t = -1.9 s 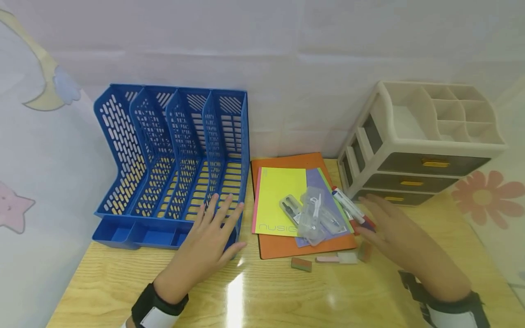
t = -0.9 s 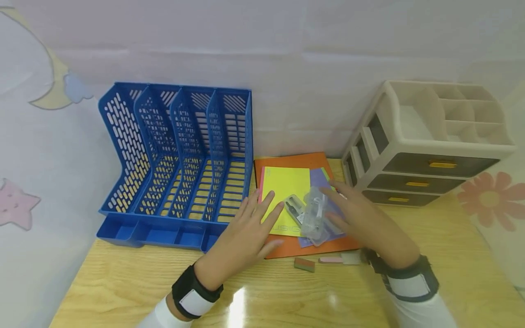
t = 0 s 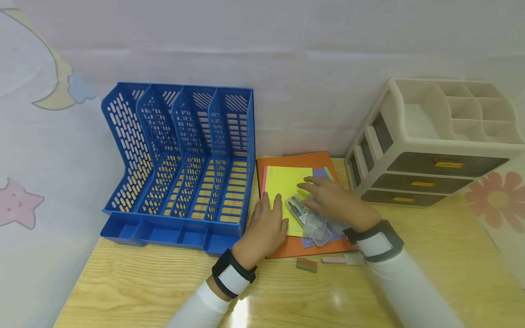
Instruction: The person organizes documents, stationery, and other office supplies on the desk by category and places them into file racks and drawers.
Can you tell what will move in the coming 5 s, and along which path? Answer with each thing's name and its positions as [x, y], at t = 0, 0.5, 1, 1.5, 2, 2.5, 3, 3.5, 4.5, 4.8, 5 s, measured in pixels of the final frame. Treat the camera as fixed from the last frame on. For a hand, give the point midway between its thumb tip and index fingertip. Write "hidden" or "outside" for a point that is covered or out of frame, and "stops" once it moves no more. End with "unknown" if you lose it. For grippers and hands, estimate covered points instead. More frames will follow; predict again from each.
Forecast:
yellow notebook with pink spine: [288, 200] [288, 200] [288, 200] [293, 196] [294, 196] [293, 181] [296, 170] [299, 164] [288, 175] stops
large frosted plastic case: [316, 223] [315, 226] [318, 235] [325, 240] [330, 244] [334, 246] [330, 269] stops
clear compass case with white label: [301, 212] [300, 212] [300, 219] [303, 221] [304, 223] [314, 225] [318, 230] stops
left hand: [289, 208] [279, 203] [277, 199] [279, 190] [277, 190] [275, 179] [275, 175] [271, 173] [280, 177] [282, 181] [282, 182]
right hand: [306, 195] [302, 202] [301, 210] [304, 212] [304, 213] [323, 185] [328, 178] [323, 175] [324, 181] [321, 182] [319, 182]

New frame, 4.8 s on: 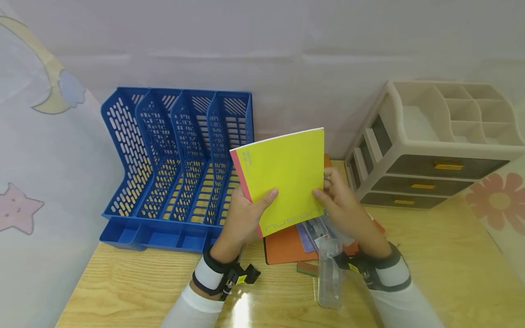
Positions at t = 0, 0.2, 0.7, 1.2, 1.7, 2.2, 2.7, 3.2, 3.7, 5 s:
yellow notebook with pink spine: [283, 180] [284, 179] [261, 169] [230, 161] [205, 154] [191, 152] [199, 148] [217, 147] [228, 147] [240, 162]
left hand: [281, 184] [280, 185] [258, 178] [227, 170] [204, 164] [190, 161] [200, 158] [218, 157] [227, 150] [249, 171]
right hand: [320, 185] [318, 185] [323, 180] [330, 177] [332, 178] [332, 178] [330, 179] [331, 187] [342, 193] [348, 196]

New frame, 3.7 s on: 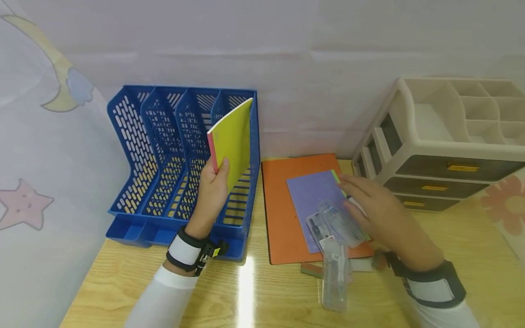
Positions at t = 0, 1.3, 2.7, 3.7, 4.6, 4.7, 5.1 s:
yellow notebook with pink spine: [232, 146] [244, 161] stops
left hand: [231, 149] [254, 170] [246, 162] [309, 208] [303, 204] stops
right hand: [348, 195] [354, 197] [361, 221] [358, 211] [353, 205] stops

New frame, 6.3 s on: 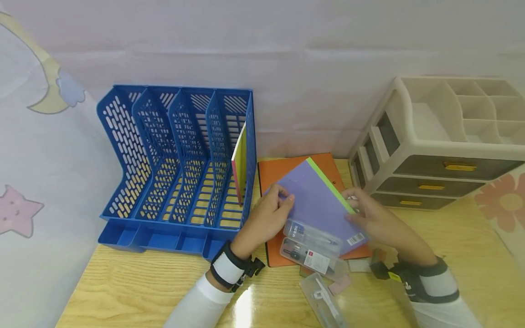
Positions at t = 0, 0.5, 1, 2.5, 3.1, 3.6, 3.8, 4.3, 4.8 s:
purple notebook with green spine: [317, 207] [320, 211] [322, 216] [295, 195] [298, 194] [301, 193] [301, 194] [292, 196] [244, 189]
left hand: [297, 197] [295, 195] [292, 195] [288, 182] [279, 182] [282, 176] [287, 181] [284, 185] [235, 180]
right hand: [349, 208] [350, 213] [355, 222] [310, 232] [305, 230] [342, 194] [337, 201] [327, 209] [331, 212]

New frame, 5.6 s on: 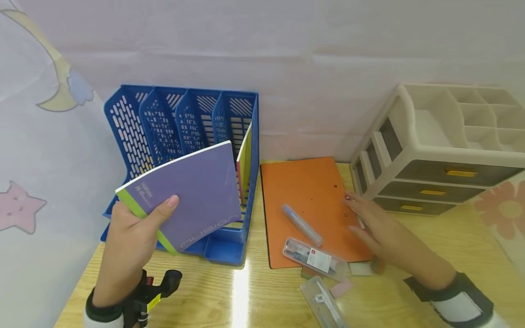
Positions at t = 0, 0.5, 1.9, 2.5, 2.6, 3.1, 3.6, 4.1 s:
purple notebook with green spine: [189, 195] [186, 182] [222, 149] [235, 142] [236, 143] [240, 154] [242, 159] [243, 160]
left hand: [179, 188] [180, 173] [223, 142] [235, 142] [237, 142] [245, 155] [248, 162] [247, 165]

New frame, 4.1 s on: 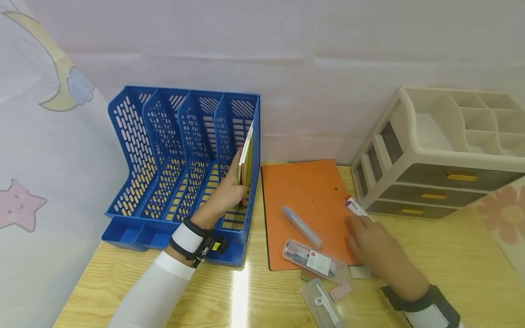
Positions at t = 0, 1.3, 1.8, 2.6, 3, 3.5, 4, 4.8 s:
orange folder: [312, 214] [312, 214] [311, 214] [314, 213] [316, 213] [319, 208] [330, 210] [349, 191]
small clear case with blue contents: [303, 227] [303, 227] [303, 227] [303, 227] [303, 227] [303, 227] [280, 238] [277, 248]
left hand: [248, 166] [287, 224] [286, 223] [289, 223] [287, 224] [285, 222] [285, 222] [292, 207]
right hand: [354, 228] [356, 231] [358, 232] [359, 233] [353, 224] [357, 213] [369, 213] [395, 215]

